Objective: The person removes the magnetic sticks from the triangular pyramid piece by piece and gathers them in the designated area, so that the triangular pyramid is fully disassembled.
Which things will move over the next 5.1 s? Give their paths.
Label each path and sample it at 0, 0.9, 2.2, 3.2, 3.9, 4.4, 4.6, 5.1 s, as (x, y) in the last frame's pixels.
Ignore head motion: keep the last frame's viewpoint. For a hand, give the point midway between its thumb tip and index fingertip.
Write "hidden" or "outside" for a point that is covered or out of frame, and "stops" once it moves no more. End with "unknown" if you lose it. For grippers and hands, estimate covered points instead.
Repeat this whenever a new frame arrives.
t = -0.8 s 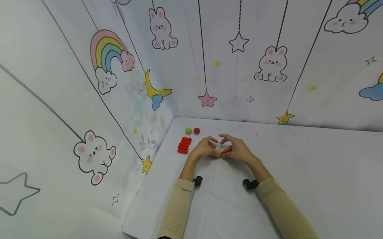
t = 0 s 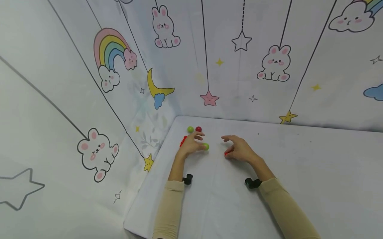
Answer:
green magnetic ball: (206, 146) (203, 138) (207, 128) stops
left hand: (207, 142) (203, 134) (207, 125) (208, 128) (210, 127) (216, 132) (218, 139) (225, 148)
right hand: (225, 148) (226, 149) (233, 149) (237, 149) stops

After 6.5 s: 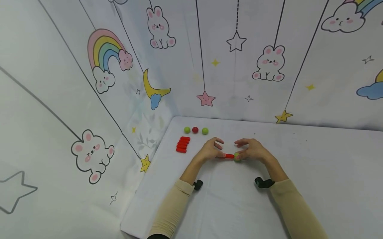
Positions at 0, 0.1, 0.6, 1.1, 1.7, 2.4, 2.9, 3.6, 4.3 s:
red magnetic stick: (229, 156) (228, 156) (220, 154) (209, 152) (198, 150) (188, 150) (184, 152) (180, 153) (180, 154)
left hand: (226, 150) (226, 150) (216, 147) (205, 143) (195, 143) (184, 142) (180, 144) (176, 144) (176, 147)

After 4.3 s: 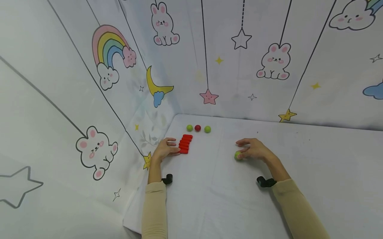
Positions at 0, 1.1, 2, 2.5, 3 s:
green magnetic ball: (238, 155) (229, 144) (218, 132) (215, 129) (214, 130)
left hand: (178, 145) (177, 142) (190, 136) (194, 136) (193, 136)
right hand: (239, 151) (230, 140) (219, 130) (216, 127) (215, 128)

